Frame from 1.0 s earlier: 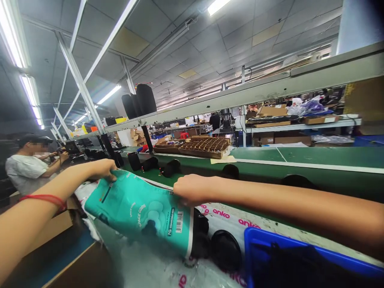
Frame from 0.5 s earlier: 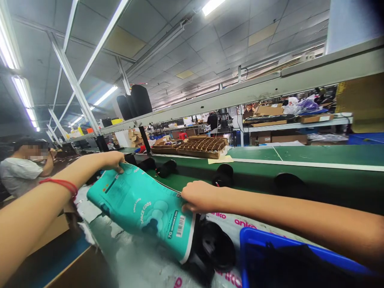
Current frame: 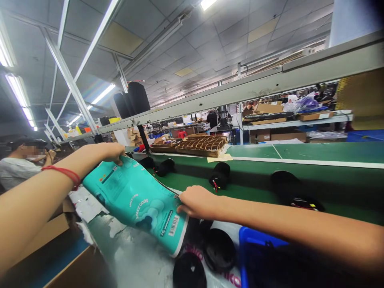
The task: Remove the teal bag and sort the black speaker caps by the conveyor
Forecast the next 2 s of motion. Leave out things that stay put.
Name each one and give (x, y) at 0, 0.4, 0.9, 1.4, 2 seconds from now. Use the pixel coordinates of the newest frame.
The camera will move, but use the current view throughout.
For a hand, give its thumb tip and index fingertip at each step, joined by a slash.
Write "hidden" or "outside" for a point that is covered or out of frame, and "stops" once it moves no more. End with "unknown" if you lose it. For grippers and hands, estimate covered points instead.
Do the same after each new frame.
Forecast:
teal plastic bag: (137, 202) (130, 196) (118, 190) (104, 191) (91, 194)
left hand: (125, 159)/(121, 160) (115, 158)/(116, 153) (106, 150)/(106, 147) (93, 151)/(87, 153) (65, 167)/(64, 172)
right hand: (180, 211)/(185, 206) (171, 214)/(176, 208) (156, 214)/(161, 208) (143, 212)/(147, 203) (130, 218)/(132, 205)

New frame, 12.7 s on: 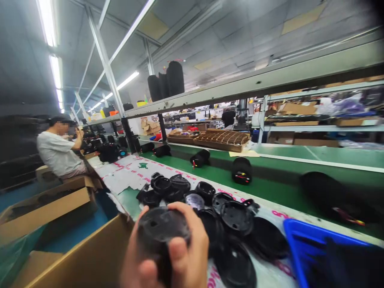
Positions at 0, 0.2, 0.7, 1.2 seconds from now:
stack of black speaker caps: (163, 238) (235, 231) (254, 244) (248, 251)
right hand: (172, 240)/(170, 209) (266, 222)/(233, 205) (293, 224)/(284, 216) (300, 228)/(299, 221)

